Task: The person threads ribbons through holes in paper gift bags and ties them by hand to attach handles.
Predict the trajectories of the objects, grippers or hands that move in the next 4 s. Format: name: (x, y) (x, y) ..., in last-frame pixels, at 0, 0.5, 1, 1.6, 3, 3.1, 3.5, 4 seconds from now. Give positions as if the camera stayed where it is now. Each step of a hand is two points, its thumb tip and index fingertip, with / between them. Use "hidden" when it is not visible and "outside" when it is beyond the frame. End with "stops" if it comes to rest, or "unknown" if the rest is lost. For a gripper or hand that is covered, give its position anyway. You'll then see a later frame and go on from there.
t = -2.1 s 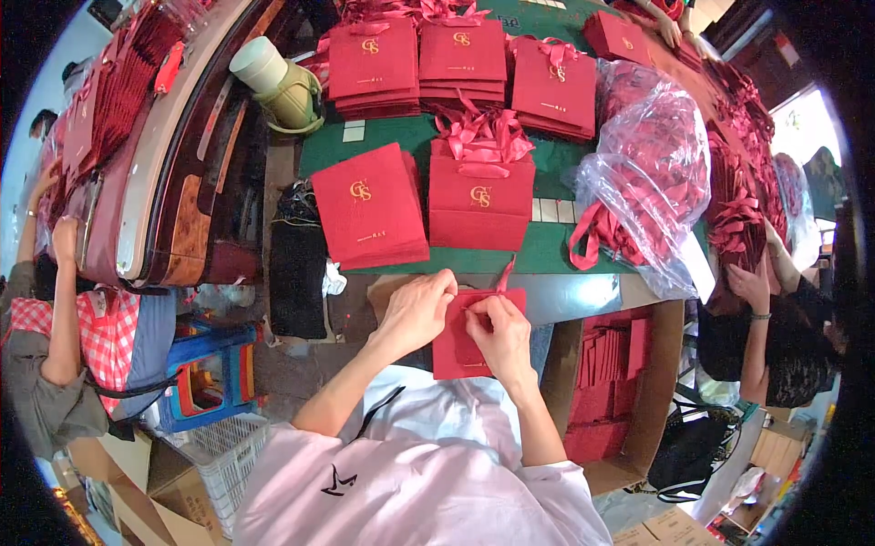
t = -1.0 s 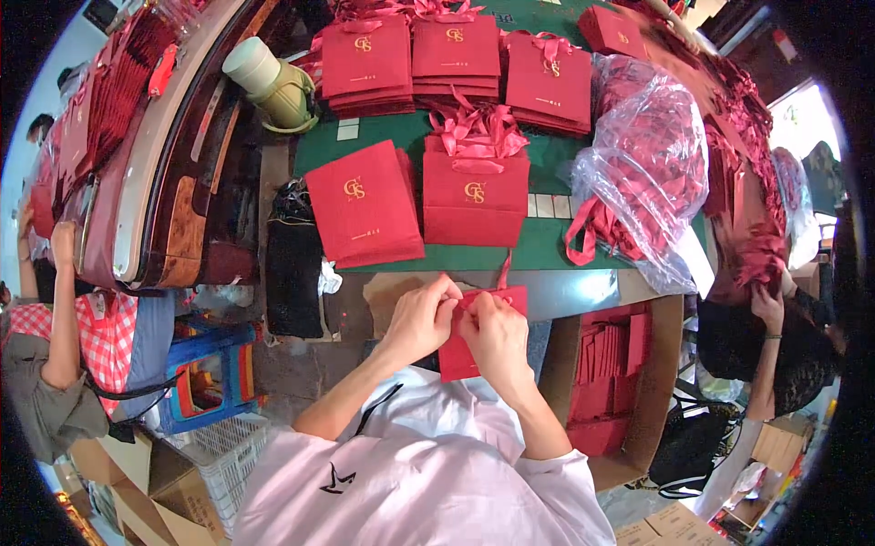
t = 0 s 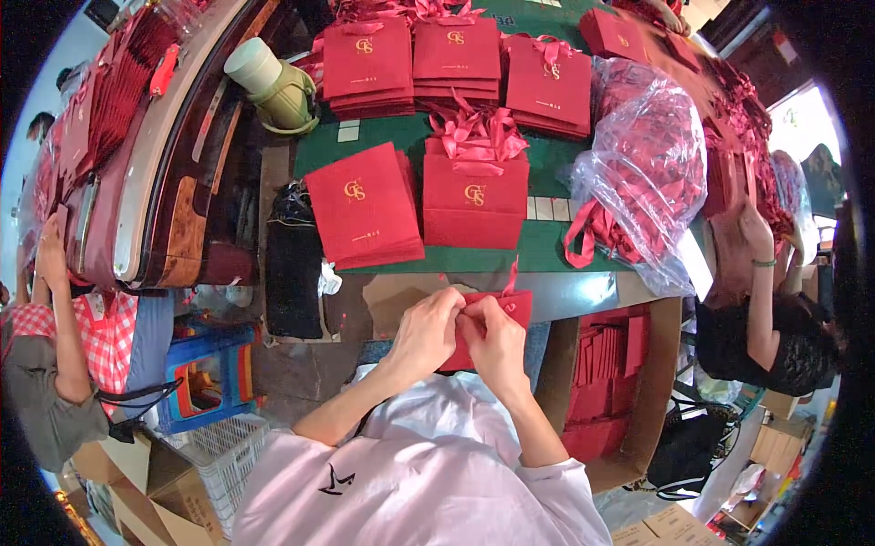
red paper gift bag: (481, 329) (481, 341) (482, 336) (474, 339) (480, 333) (483, 337) (479, 363) (481, 393)
red satin ribbon: (506, 291) (482, 349) (477, 324) (488, 329) (493, 308) (497, 307) (495, 330) (503, 314)
left hand: (454, 310)/(456, 306) (470, 327)/(462, 316) (473, 329)/(469, 326) (461, 299)/(448, 292) (470, 304)/(468, 272) (464, 321)/(469, 286) (475, 359)/(472, 329) (475, 398)/(480, 363)
right hand: (465, 317)/(473, 315) (483, 300)/(483, 298) (478, 313)/(473, 309) (520, 263)/(528, 267) (504, 280)/(499, 285) (509, 279)/(506, 284) (505, 289)/(502, 293) (517, 272)/(514, 273)

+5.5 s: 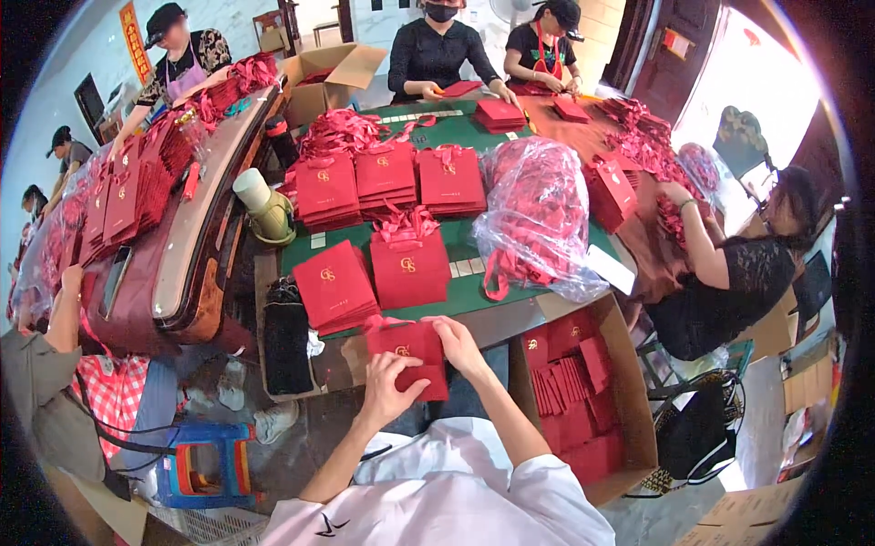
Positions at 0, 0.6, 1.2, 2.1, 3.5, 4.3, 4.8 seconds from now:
red paper gift bag: (407, 360) (413, 350) (410, 353) (392, 374) (407, 377) (410, 374) (415, 372)
red satin ribbon: (381, 322) (377, 319) (380, 315) (357, 337) hidden (383, 337) (383, 333)
red satin ribbon: hidden (487, 284) (428, 332) (396, 331) (398, 329) (402, 331) (406, 330)
left hand: (427, 384)/(417, 364) (426, 357)/(419, 339) (401, 339)/(405, 342) (415, 367)/(407, 351) (401, 363)/(396, 339) (407, 355)/(406, 344) (417, 354)/(414, 342)
right hand: (434, 322)/(423, 319) (482, 305)/(487, 302) (426, 361)/(419, 355) (432, 350)/(428, 352) (423, 357)/(428, 355) (417, 355)/(425, 353) (430, 343)/(433, 334)

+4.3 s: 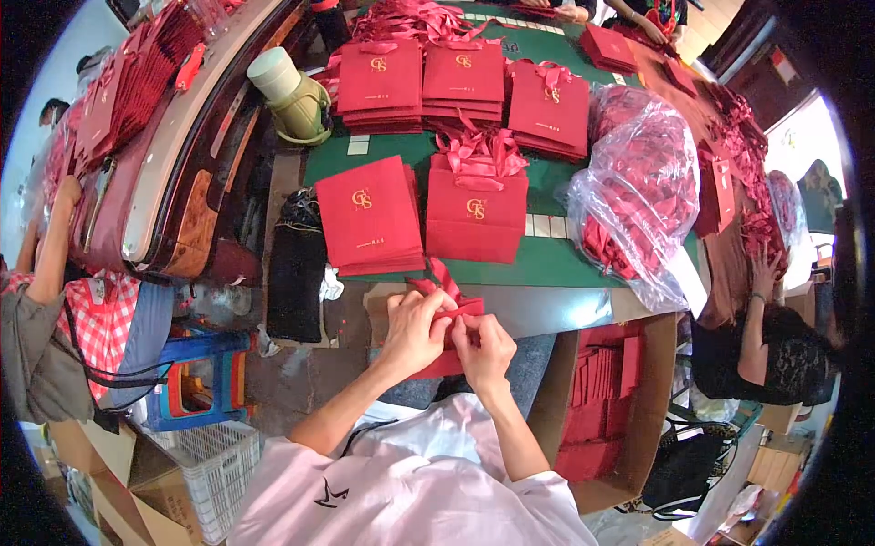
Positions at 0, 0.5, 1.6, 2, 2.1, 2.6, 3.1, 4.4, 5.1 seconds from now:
red paper gift bag: (443, 340) (451, 341) (472, 341) (468, 331) (468, 334) (475, 328) (467, 327) (466, 334) (465, 334)
red satin ribbon: (421, 285) (422, 283) (462, 289) (460, 275) (461, 276) (460, 266) (457, 269) (468, 273) (463, 275)
red satin ribbon: (447, 287) (454, 291) (496, 310) (489, 303) (489, 306) (497, 323) (491, 346) (518, 311) (511, 302)
left hand: (447, 320)/(449, 306) (460, 323)/(460, 307) (482, 332)/(480, 324) (476, 311)/(474, 299) (478, 313)/(476, 301) (479, 308)/(476, 293) (460, 375)/(458, 364) (442, 307)/(444, 287) (442, 310)/(443, 298)
right hand: (459, 322)/(469, 322) (480, 316)/(486, 305) (520, 283)/(517, 285) (497, 339)/(510, 334) (500, 339)/(514, 338) (492, 324)/(496, 336) (513, 315)/(518, 329) (462, 311)/(471, 308) (456, 317)/(462, 314)

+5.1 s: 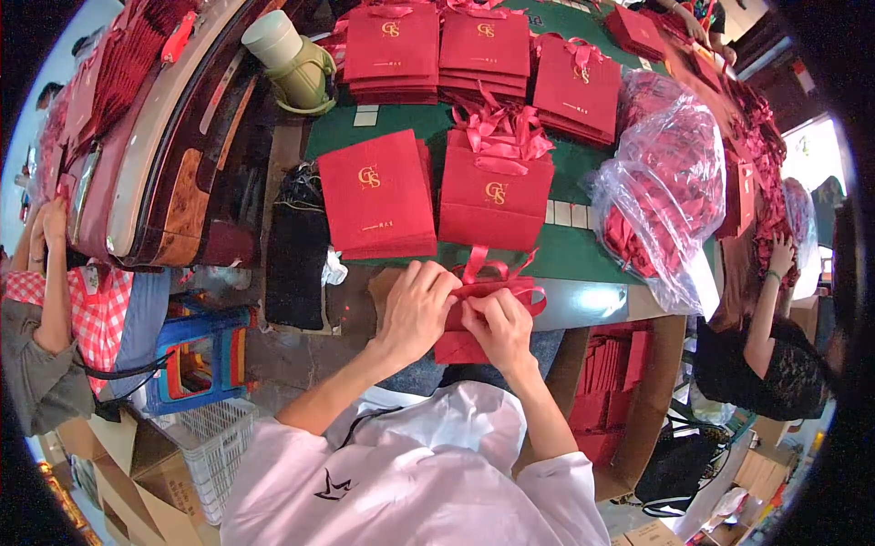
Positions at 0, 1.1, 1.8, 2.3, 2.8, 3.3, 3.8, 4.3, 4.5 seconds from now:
red paper gift bag: (476, 324) (481, 329) (479, 336) (483, 340) (468, 347) (468, 347) (467, 347) (478, 333) (474, 356)
red satin ribbon: (477, 262) (477, 265) (486, 271) (482, 260) (477, 269) (477, 271) (482, 265) (491, 272) (482, 287)
red satin ribbon: (526, 293) (528, 306) (484, 326) (491, 347) (480, 344) (481, 343) (478, 349) (500, 324) (507, 306)
left hand: (453, 298)/(454, 286) (451, 299)/(457, 294) (467, 326)/(466, 320) (468, 325)/(466, 320) (461, 296)/(451, 286) (463, 290)/(446, 287) (472, 301)/(465, 297) (460, 332)/(459, 295) (451, 349)/(451, 318)
right hand: (467, 306)/(474, 304) (461, 314)/(474, 315) (489, 314)/(488, 309) (480, 291)/(476, 289) (524, 290)/(533, 294) (513, 292)/(522, 292) (483, 296)/(482, 292) (518, 276)/(513, 282) (533, 252)/(528, 257)

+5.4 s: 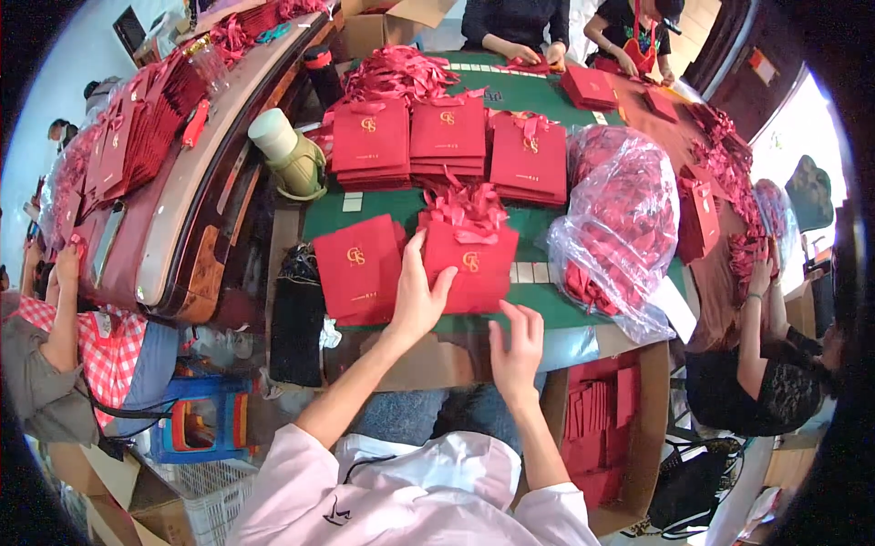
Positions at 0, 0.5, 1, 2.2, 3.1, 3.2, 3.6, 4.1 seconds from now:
red paper gift bag: (358, 265) (358, 265) (371, 270) (459, 357) (454, 355) (456, 355) (459, 358) (461, 364)
left hand: (453, 269)/(428, 234) (447, 294)/(431, 249) (363, 249)/(349, 226) (457, 326)/(457, 316) (457, 358)/(458, 351) (458, 359)/(458, 352) (462, 340)/(463, 317) (469, 342)/(471, 325)
right hand: (497, 323)/(506, 305) (465, 292)/(468, 260) (476, 296)/(473, 274) (488, 340)/(491, 336) (491, 359)/(509, 346) (479, 361)/(491, 347) (483, 345)/(488, 343) (483, 341)/(491, 345)

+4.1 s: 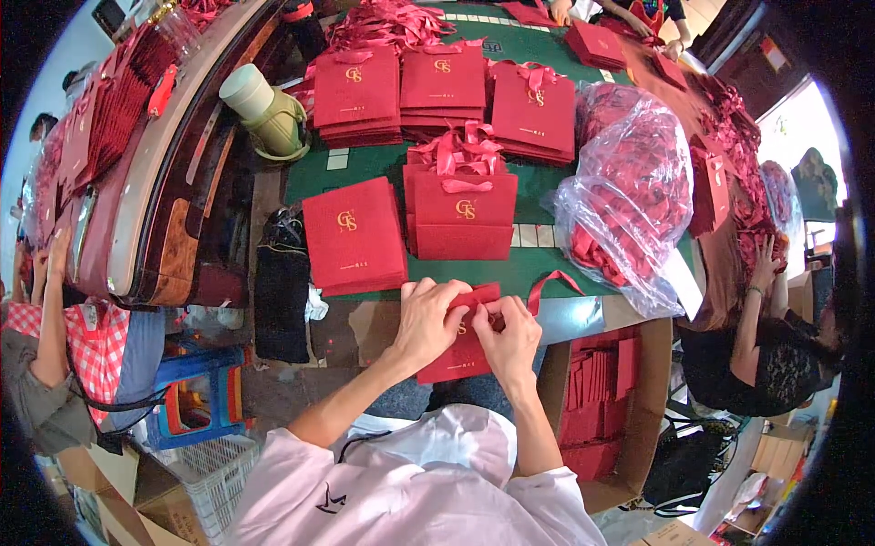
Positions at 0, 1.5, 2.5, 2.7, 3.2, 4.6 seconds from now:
red paper gift bag: (457, 334) (449, 349) (461, 355) (464, 355) (449, 335) (449, 319)
red satin ribbon: (537, 287) (537, 289) (534, 300) (481, 341) (482, 336) (489, 304)
left hand: (465, 310)/(467, 292) (465, 329)/(461, 313) (465, 347)/(466, 344) (468, 348)/(464, 341) (467, 304)/(461, 292) (431, 331)/(425, 317)
right hand: (480, 309)/(490, 313) (481, 324)/(490, 315) (473, 336)/(473, 331) (493, 287)/(495, 288) (483, 345)/(493, 343) (437, 341)/(441, 329)

